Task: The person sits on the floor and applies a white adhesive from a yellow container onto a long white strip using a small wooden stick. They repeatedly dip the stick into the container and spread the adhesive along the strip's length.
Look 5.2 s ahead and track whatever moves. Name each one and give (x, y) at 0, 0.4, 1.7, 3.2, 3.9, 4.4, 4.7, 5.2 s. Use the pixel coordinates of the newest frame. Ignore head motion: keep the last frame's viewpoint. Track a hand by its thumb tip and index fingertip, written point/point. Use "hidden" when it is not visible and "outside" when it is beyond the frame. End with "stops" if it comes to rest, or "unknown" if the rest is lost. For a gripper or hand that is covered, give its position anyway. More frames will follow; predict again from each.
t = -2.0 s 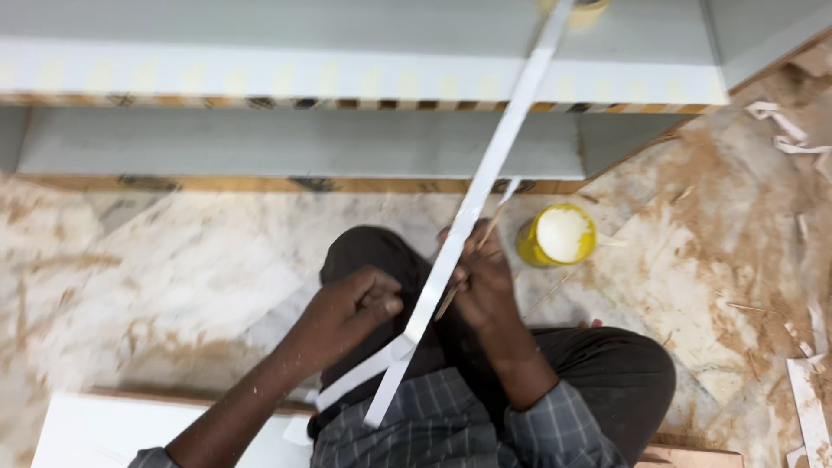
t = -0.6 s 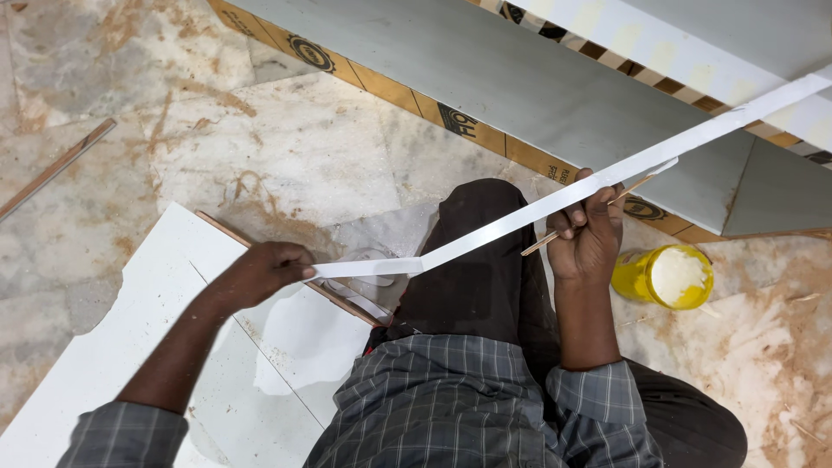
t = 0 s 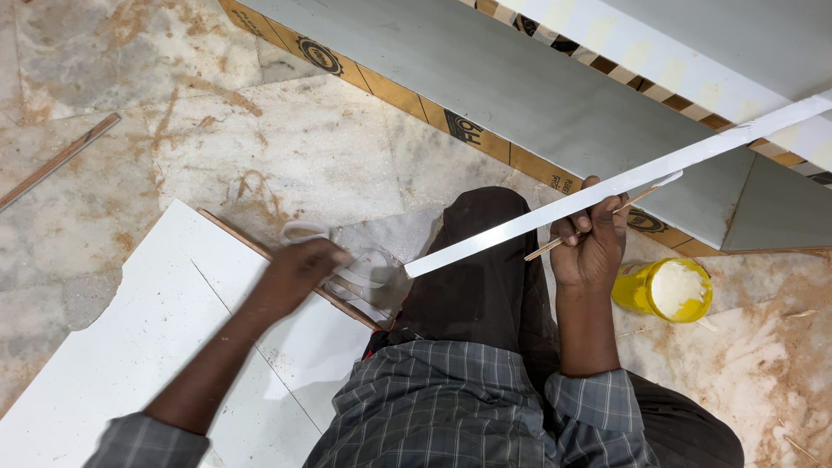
long white strip: (621, 183) (628, 182) (629, 182) (620, 173) hidden hidden hidden (558, 174)
small wooden stick: (603, 216) (606, 217) (603, 217) (577, 259) (701, 314) (705, 304) (724, 328) (732, 341)
left hand: (339, 262)/(339, 261) (409, 274)/(414, 287) (400, 282)/(406, 261) (393, 283)/(394, 262) unknown
right hand: (616, 199)/(614, 192) (618, 199)/(617, 194) (615, 199)/(611, 194) (579, 247)/(581, 236) (696, 310)/(694, 309) (673, 295)/(675, 299) (721, 320)/(719, 324) (738, 353)/(726, 344)

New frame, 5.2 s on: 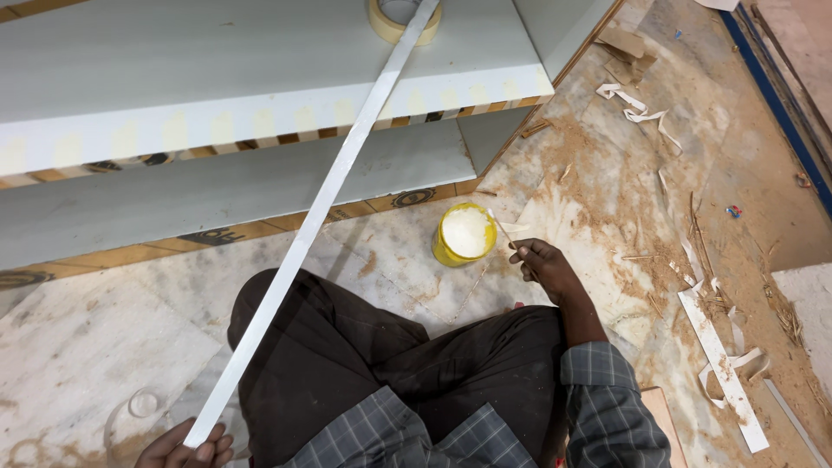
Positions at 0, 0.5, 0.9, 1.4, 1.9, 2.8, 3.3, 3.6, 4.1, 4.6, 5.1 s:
long white strip: (318, 211) (341, 196) (341, 168) (330, 179) (333, 176) (325, 184) (328, 175) (308, 207) (334, 190) (323, 196) (325, 189)
small wooden stick: (512, 244) (517, 247) (443, 251) (331, 337) (331, 338) (318, 355) (382, 302) (469, 225) (469, 218) (488, 234) (508, 256)
left hand: (207, 433)/(206, 417) (237, 430)/(227, 408) (232, 427)/(224, 403) (229, 436)/(222, 413) (233, 433)/(225, 410) (220, 432)/(212, 408) (215, 433)/(207, 406) (210, 432)/(199, 407) (213, 436)/(208, 409) (208, 435)/(202, 410) (204, 431)/(200, 403)
right hand: (520, 250)/(512, 248) (525, 247)/(512, 245) (448, 260)/(439, 257) (323, 315)/(319, 314) (322, 335)/(324, 336) (316, 363)/(323, 363) (389, 309)/(383, 300) (476, 225)/(475, 224) (461, 225)/(464, 227) (488, 237)/(492, 235) (504, 248)/(498, 249)

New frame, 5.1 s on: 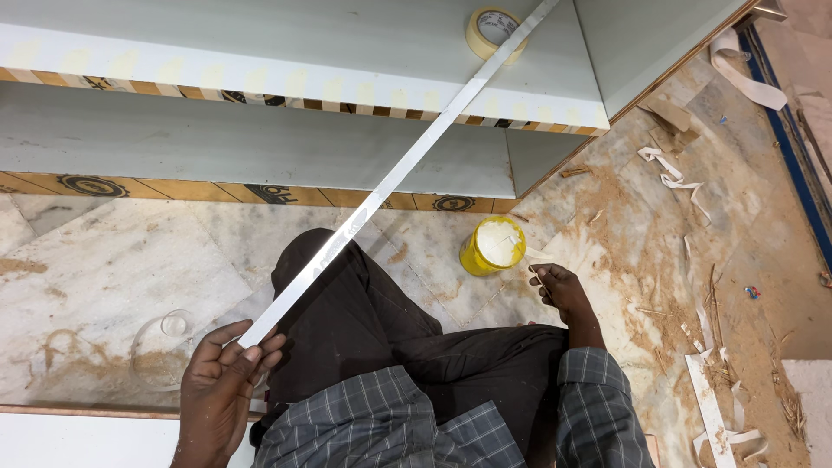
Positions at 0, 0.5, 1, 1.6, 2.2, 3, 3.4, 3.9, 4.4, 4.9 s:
small wooden stick: (539, 278) (536, 266) (489, 260) (322, 354) (352, 352) (373, 319) (336, 346) (360, 337) (412, 257) (420, 249)
right hand: (538, 269)/(531, 270) (540, 263)/(532, 265) (489, 260)/(478, 257) (319, 349)/(312, 355) (338, 338)/(332, 350) (362, 309)/(354, 303) (337, 349)/(331, 334) (352, 321)/(340, 314) (409, 246)/(406, 233) (418, 245)/(414, 233)

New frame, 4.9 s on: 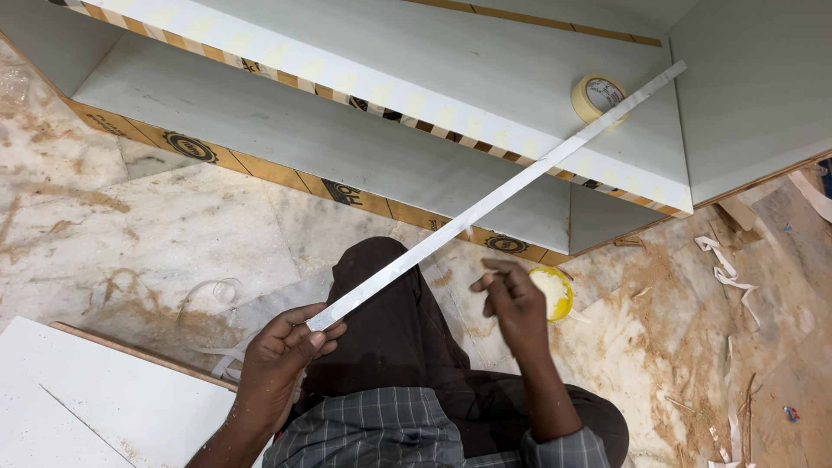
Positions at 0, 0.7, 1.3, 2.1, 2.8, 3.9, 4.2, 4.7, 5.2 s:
long white strip: (499, 195) (500, 193) (499, 194) (509, 189) stops
small wooden stick: (486, 279) (464, 271) (467, 287) (453, 282) (467, 292) (425, 301) (427, 308) (433, 303) (420, 307)
left hand: (319, 335)/(325, 309) (319, 334)/(326, 309) (323, 332)/(328, 307) (330, 331)/(335, 305) (331, 330)/(337, 305) stops
right hand: (487, 276)/(483, 263) (468, 272)/(463, 260) (471, 289)/(471, 276) (458, 282)/(454, 269) (469, 299)/(466, 284) (435, 302)/(429, 289) (428, 312)/(427, 297) (435, 311)/(434, 297) (421, 315)/(417, 302)

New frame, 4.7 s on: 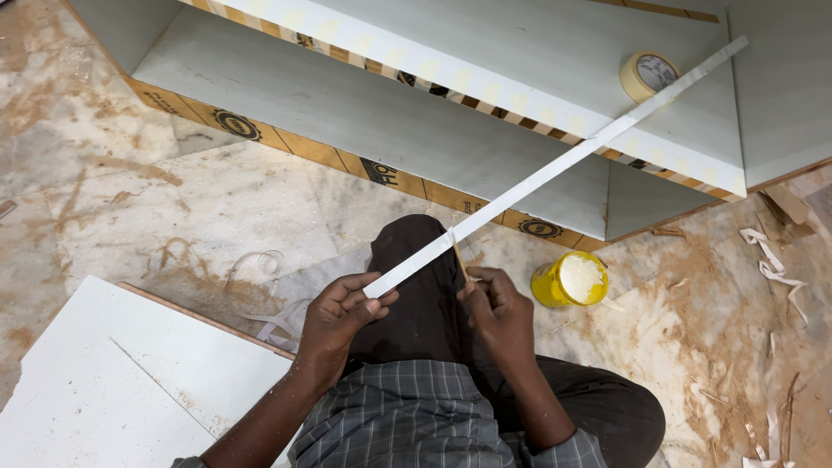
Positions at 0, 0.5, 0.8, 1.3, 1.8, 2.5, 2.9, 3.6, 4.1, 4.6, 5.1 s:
long white strip: (556, 166) (553, 167) (553, 167) (554, 166) (557, 163) (554, 162) (556, 163) (530, 183) (557, 177) (575, 162) (573, 160)
small wooden stick: (467, 279) (454, 282) (439, 304) (464, 283) (453, 279) (443, 280) (472, 278) (459, 272) (485, 275) (458, 286) (444, 315)
left hand: (376, 302)/(378, 278) (373, 301)/(378, 277) (373, 299)/(377, 275) (374, 300)/(378, 275) (374, 300)/(377, 276) (373, 299)/(376, 276) (373, 298)/(377, 273) (361, 293)/(359, 276) (378, 292)/(378, 272) (389, 291)/(390, 266) (391, 291)/(391, 264)
right hand: (469, 288)/(467, 275) (455, 290)/(451, 278) (443, 316)/(443, 301) (463, 290)/(466, 275) (456, 291)/(455, 275) (448, 290)/(446, 273) (474, 288)/(476, 271) (470, 284)/(467, 272) (488, 283)/(485, 271) (462, 294)/(458, 279) (453, 320)/(450, 302)

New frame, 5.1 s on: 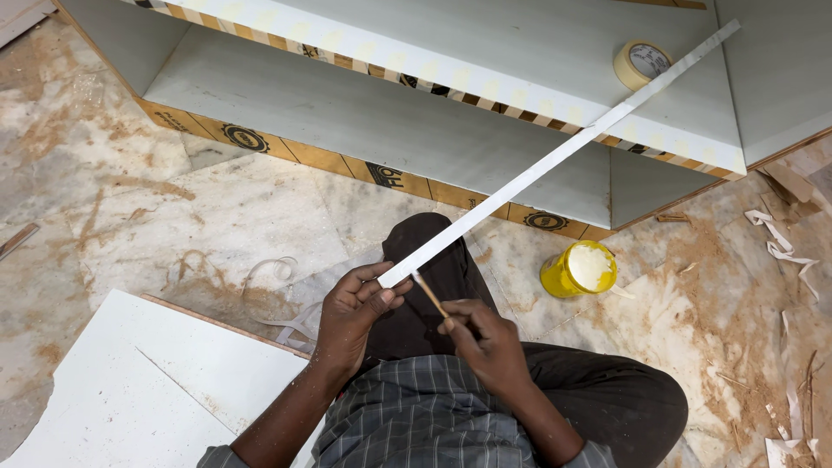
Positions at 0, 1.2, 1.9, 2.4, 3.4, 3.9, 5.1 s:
small wooden stick: (445, 313) (438, 324) (432, 311) (420, 317) (416, 335) (428, 329) (464, 289)
left hand: (391, 292)/(390, 267) (358, 277)/(392, 270) (343, 272)/(394, 272) (340, 270)/(394, 272) stops
right hand: (454, 318)/(450, 301) (442, 331)/(437, 314) (438, 326)/(431, 308) (429, 331)/(423, 312) (425, 349)/(422, 329) (433, 340)/(428, 320) (470, 300)/(464, 285)

